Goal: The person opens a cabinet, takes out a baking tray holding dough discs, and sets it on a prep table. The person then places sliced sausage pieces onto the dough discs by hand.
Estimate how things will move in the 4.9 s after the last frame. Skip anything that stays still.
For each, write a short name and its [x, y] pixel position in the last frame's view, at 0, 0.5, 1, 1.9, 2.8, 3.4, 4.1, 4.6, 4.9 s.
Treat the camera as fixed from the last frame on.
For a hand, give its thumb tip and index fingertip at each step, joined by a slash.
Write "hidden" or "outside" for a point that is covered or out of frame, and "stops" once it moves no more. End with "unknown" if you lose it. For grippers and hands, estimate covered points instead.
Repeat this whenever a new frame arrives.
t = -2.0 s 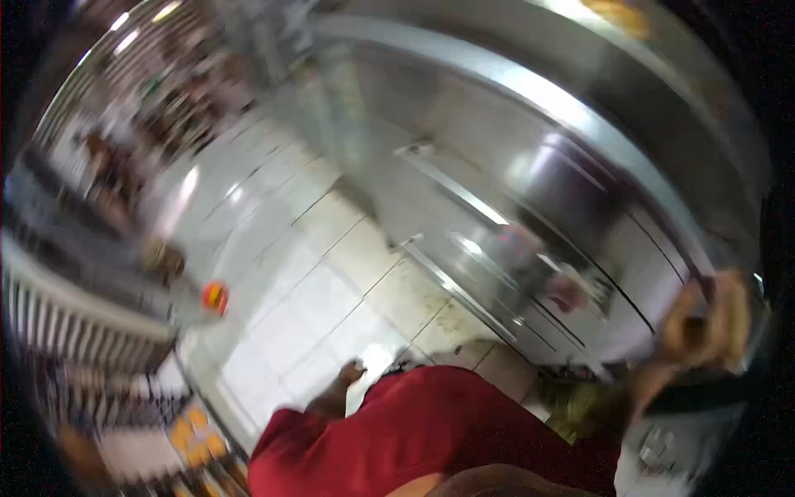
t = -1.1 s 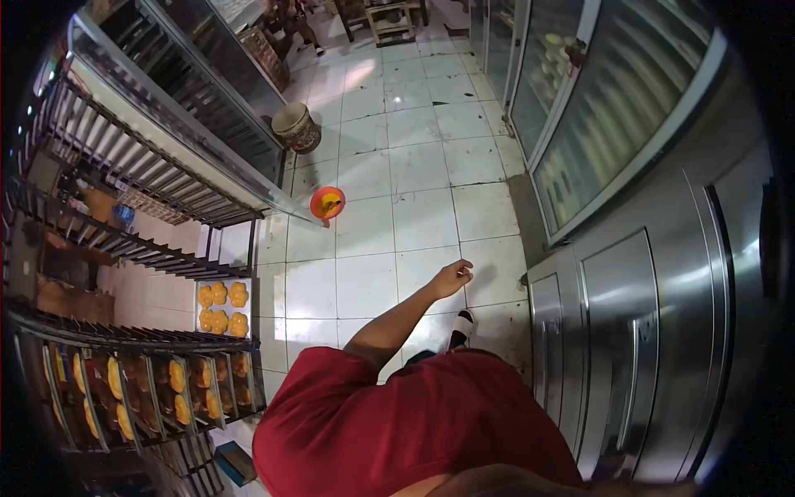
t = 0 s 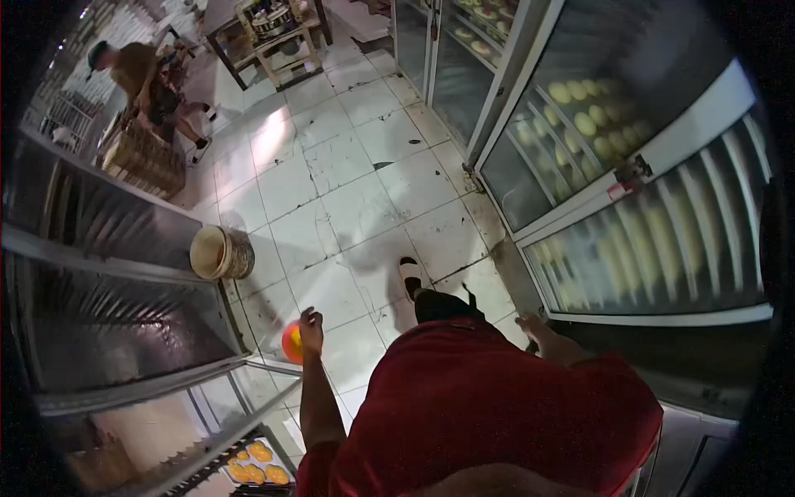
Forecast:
metal-framed glass cabinet door: [412, 43] [412, 43] [412, 43] outside outside outside stops
left hand: [319, 313]/[314, 305] [329, 289]/[326, 287] [264, 169]/[264, 171] [266, 98]/[268, 100] [320, 8]/[321, 7] [309, 9]/[313, 9] outside [425, 10]/[424, 11] [415, 15]/[414, 15]
right hand: [513, 315]/[518, 312] [414, 128]/[419, 129] [394, 126]/[404, 130] [413, 2]/[423, 3] [338, 111]/[341, 118] [344, 80]/[351, 88] [360, 115]/[359, 116] [362, 116]/[360, 117] [395, 105]/[392, 109]

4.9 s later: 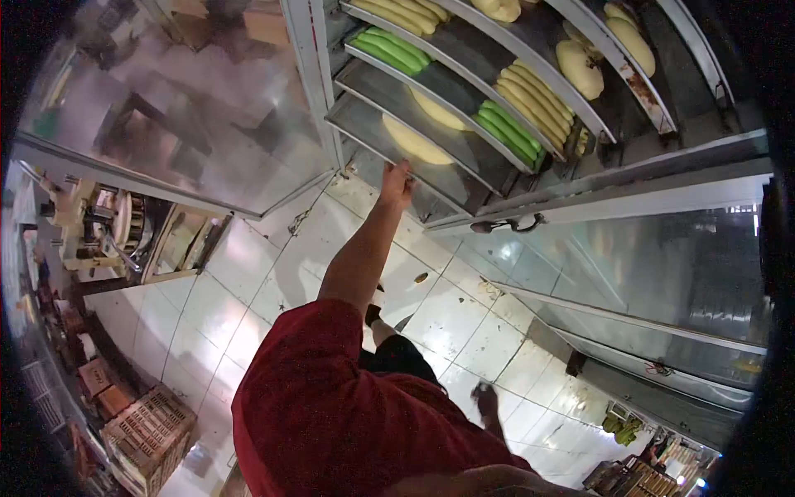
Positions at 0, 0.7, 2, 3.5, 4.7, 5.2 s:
metal baking tray with two dough discs: [404, 147] [296, 285] [125, 449] [50, 377] [52, 363] [54, 363]
left hand: [408, 164]/[402, 158] [218, 383]/[215, 367] outside [65, 411]/[65, 403] [75, 312]/[79, 312] [62, 284]/[66, 283]
right hand: [478, 386]/[475, 389] [418, 284]/[409, 281] [91, 391]/[92, 391] [33, 341]/[35, 339] [44, 339]/[45, 339] [42, 333]/[46, 332]

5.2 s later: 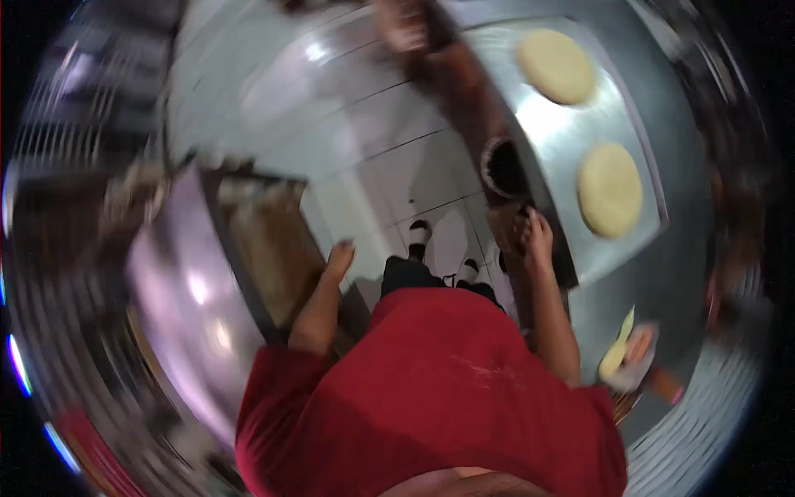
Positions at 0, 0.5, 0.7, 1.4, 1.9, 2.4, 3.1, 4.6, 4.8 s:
plastic tub of sliced sausage: [641, 345] [641, 345] [641, 345] [641, 345] [641, 345] [644, 344] [644, 297] [631, 282] [631, 282]
left hand: [351, 244]/[350, 242] [451, 353]/[450, 337] [436, 365]/[436, 351] [403, 354]/[411, 339] [483, 317]/[519, 300] [671, 466]/[672, 471] [640, 465]/[655, 465] [525, 464]/[590, 478] [558, 404]/[632, 409]
right hand: [534, 210]/[523, 210] [485, 332]/[477, 325] [483, 316]/[475, 307] [496, 316]/[492, 313] [559, 302]/[548, 301] [627, 350]/[620, 347] [637, 312]/[635, 311] [634, 275]/[635, 276] [644, 263]/[645, 265]

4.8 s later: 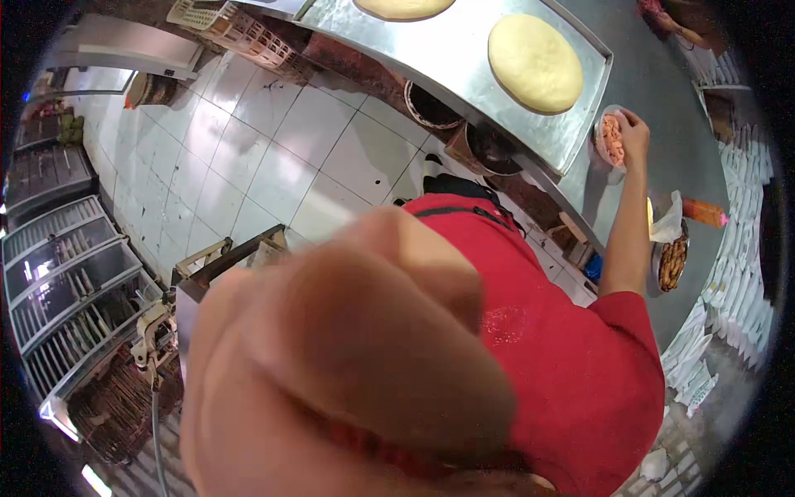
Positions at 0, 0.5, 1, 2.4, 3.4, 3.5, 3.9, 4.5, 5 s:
pink sausage slice: hidden [521, 57] [501, 57] stops
pink sausage slice: hidden hidden hidden hidden hidden hidden hidden [542, 90] [521, 86]
left hand: [431, 481]/outside [351, 143]/[351, 133] [358, 195]/[358, 189] [370, 191]/[369, 183] [373, 153]/[371, 147] [370, 152]/[369, 148] [370, 175]/[371, 166] [375, 173]/[375, 166] [376, 182]/[377, 176]
right hand: [617, 113]/[619, 114] [527, 55]/[526, 54] [507, 51]/[507, 48] [521, 70]/[525, 70] [613, 127]/[617, 124] [614, 124]/[616, 122] [609, 127]/[612, 127] [551, 87]/[552, 88] [562, 77]/[564, 78]

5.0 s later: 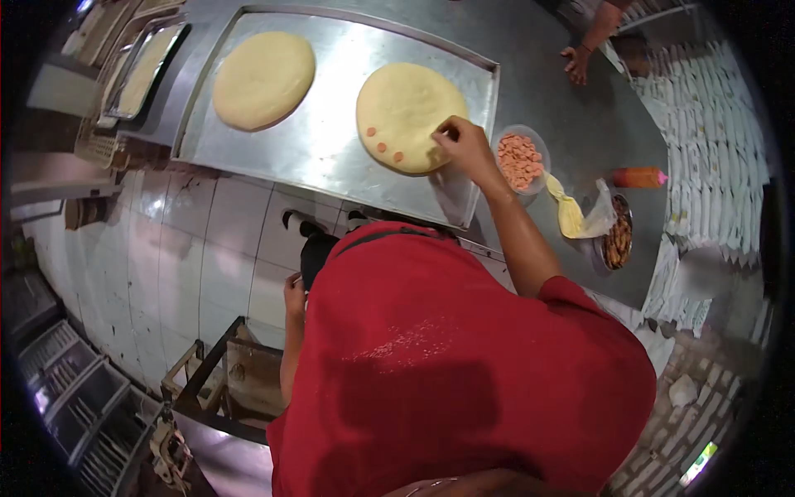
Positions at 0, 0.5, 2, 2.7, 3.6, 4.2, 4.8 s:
left hand: [300, 280]/[300, 272] [297, 265]/[295, 257] stops
right hand: [436, 135]/[441, 131] [503, 145]/[508, 140] [508, 136]/[510, 135] [498, 142]/[501, 143] [460, 145]/[463, 145] [514, 140]/[520, 139] [463, 135]/[466, 132]

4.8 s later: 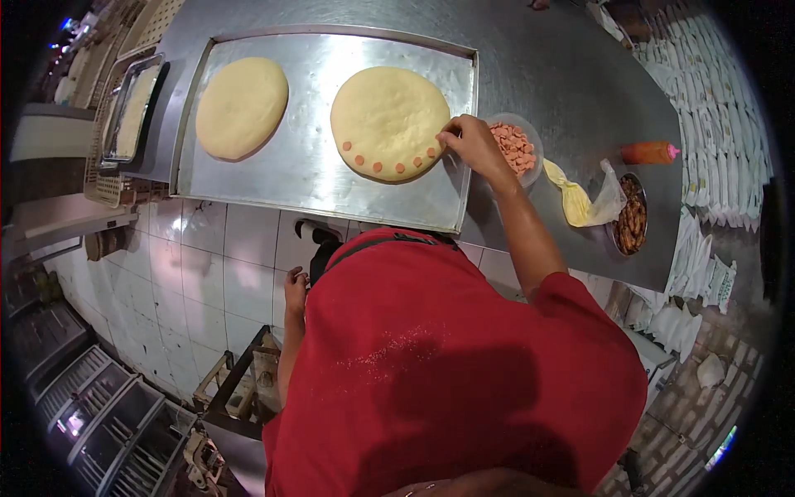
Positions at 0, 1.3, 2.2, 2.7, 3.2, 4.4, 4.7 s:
right hand: [441, 136]/[445, 131] [470, 108]/[475, 102] [508, 129]/[510, 123] [338, 130]/[345, 123] [449, 88]/[454, 84] [440, 99]/[442, 101] [494, 100]/[498, 99]

